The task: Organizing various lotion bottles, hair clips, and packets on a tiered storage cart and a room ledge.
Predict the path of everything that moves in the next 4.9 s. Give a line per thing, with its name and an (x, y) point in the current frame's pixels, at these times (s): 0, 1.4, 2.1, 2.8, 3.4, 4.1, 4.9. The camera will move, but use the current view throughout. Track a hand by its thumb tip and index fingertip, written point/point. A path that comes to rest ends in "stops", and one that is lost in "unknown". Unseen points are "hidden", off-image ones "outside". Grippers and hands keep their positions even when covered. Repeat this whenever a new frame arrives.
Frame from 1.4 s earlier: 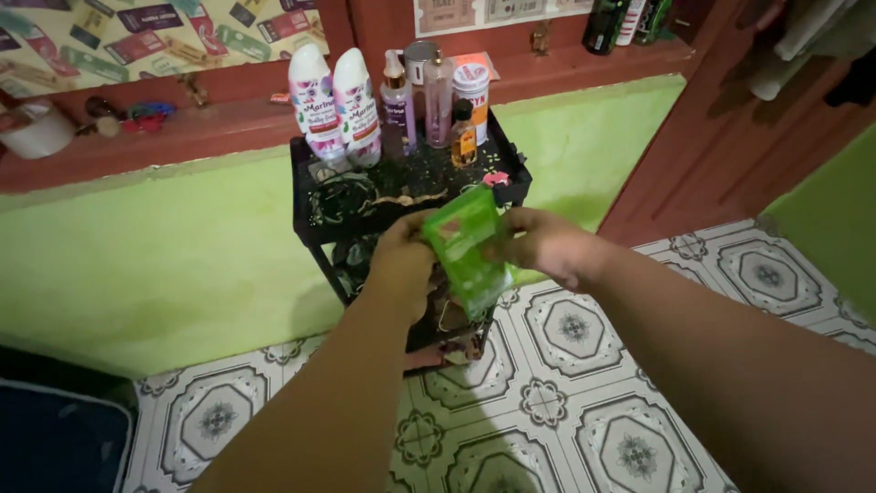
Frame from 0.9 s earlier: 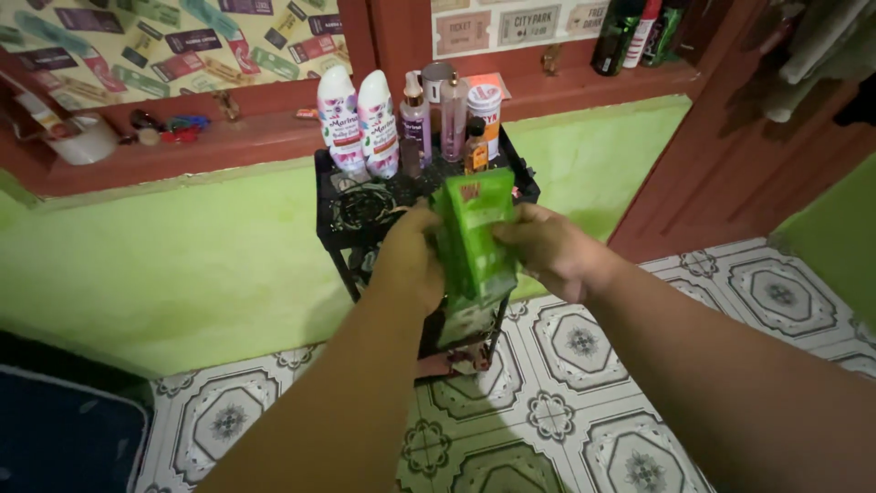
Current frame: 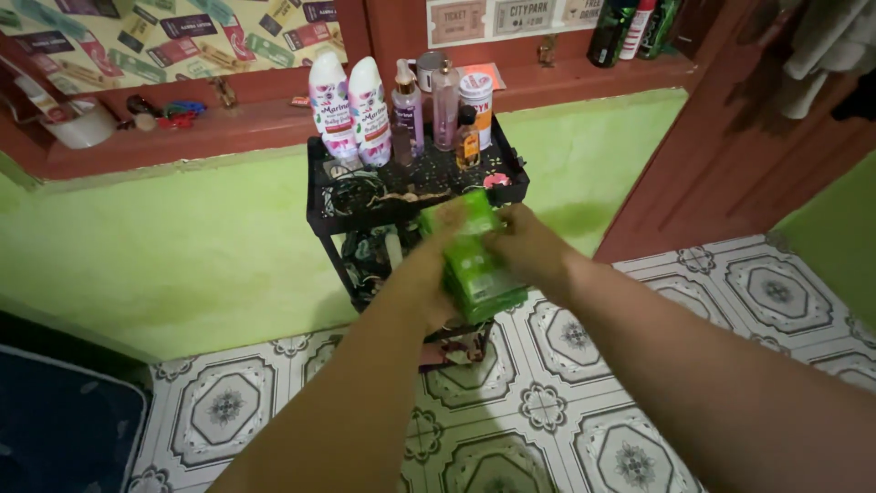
bunch of green packets: (474, 256) (411, 233) (415, 247) (430, 225) (458, 239) (423, 245) (410, 229)
left hand: (450, 209)/(481, 230) (426, 233)/(429, 244) (427, 255)/(415, 264) (436, 243)/(422, 236) (470, 261)/(460, 251) (410, 253)/(416, 261) (393, 280)/(384, 282)
right hand: (468, 239)/(480, 229) (439, 260)/(440, 243) (448, 261)/(459, 223) (476, 247)/(478, 239) (489, 267)/(488, 249) (447, 275)/(449, 254) (420, 284)/(435, 287)

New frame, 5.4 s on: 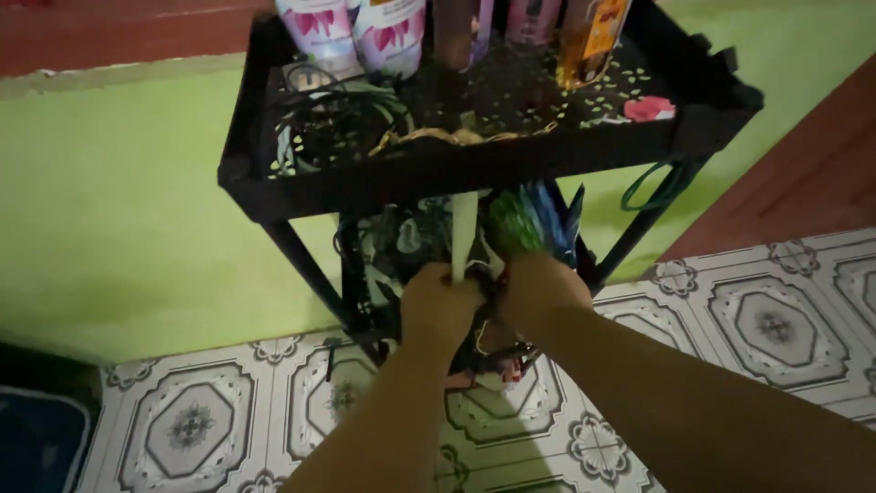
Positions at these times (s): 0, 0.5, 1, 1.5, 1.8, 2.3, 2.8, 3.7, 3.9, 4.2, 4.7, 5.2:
slim white case: (463, 236) (451, 225) (470, 227) (499, 198) (460, 220) (450, 247) (468, 252) (468, 252) (468, 252) (445, 236) (409, 218) (427, 239)
black printed plastic pack: (407, 246) (407, 246) (397, 227) (397, 216) (370, 214) (385, 228) (353, 223) (354, 208) (358, 197) (344, 209) (335, 209) (364, 231)
left hand: (469, 291)/(456, 282) (450, 248)/(437, 256) (448, 273)/(432, 260) (403, 266)/(382, 233) (396, 241)/(343, 209) (423, 255)/(370, 242) (387, 256)/(352, 246) (369, 262)/(367, 278) (367, 263)/(365, 279) (375, 271)/(379, 281) (376, 272)/(351, 272) (378, 275)/(361, 281)
right hand: (508, 300)/(524, 297) (477, 279)/(485, 255) (429, 245)/(449, 248) (491, 232)/(504, 213) (478, 245)/(482, 230) (471, 299)/(469, 279) (398, 285)/(403, 255) (420, 250)/(422, 256) (423, 251)/(425, 257) (409, 264)/(420, 275) (445, 236)/(453, 239) (446, 251)/(455, 267)

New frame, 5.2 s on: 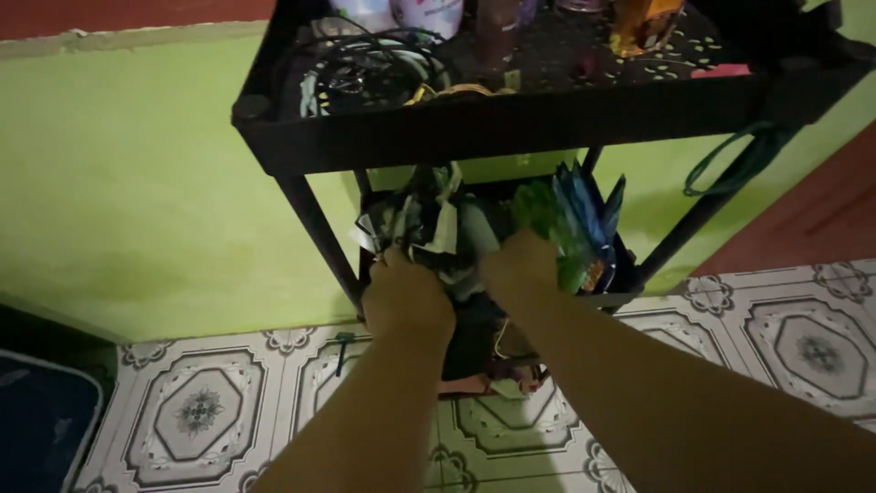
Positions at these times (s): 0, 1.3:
left hand: (422, 273)/(402, 279) (440, 290)/(434, 292)
right hand: (494, 252)/(502, 270) (469, 263)/(473, 247)

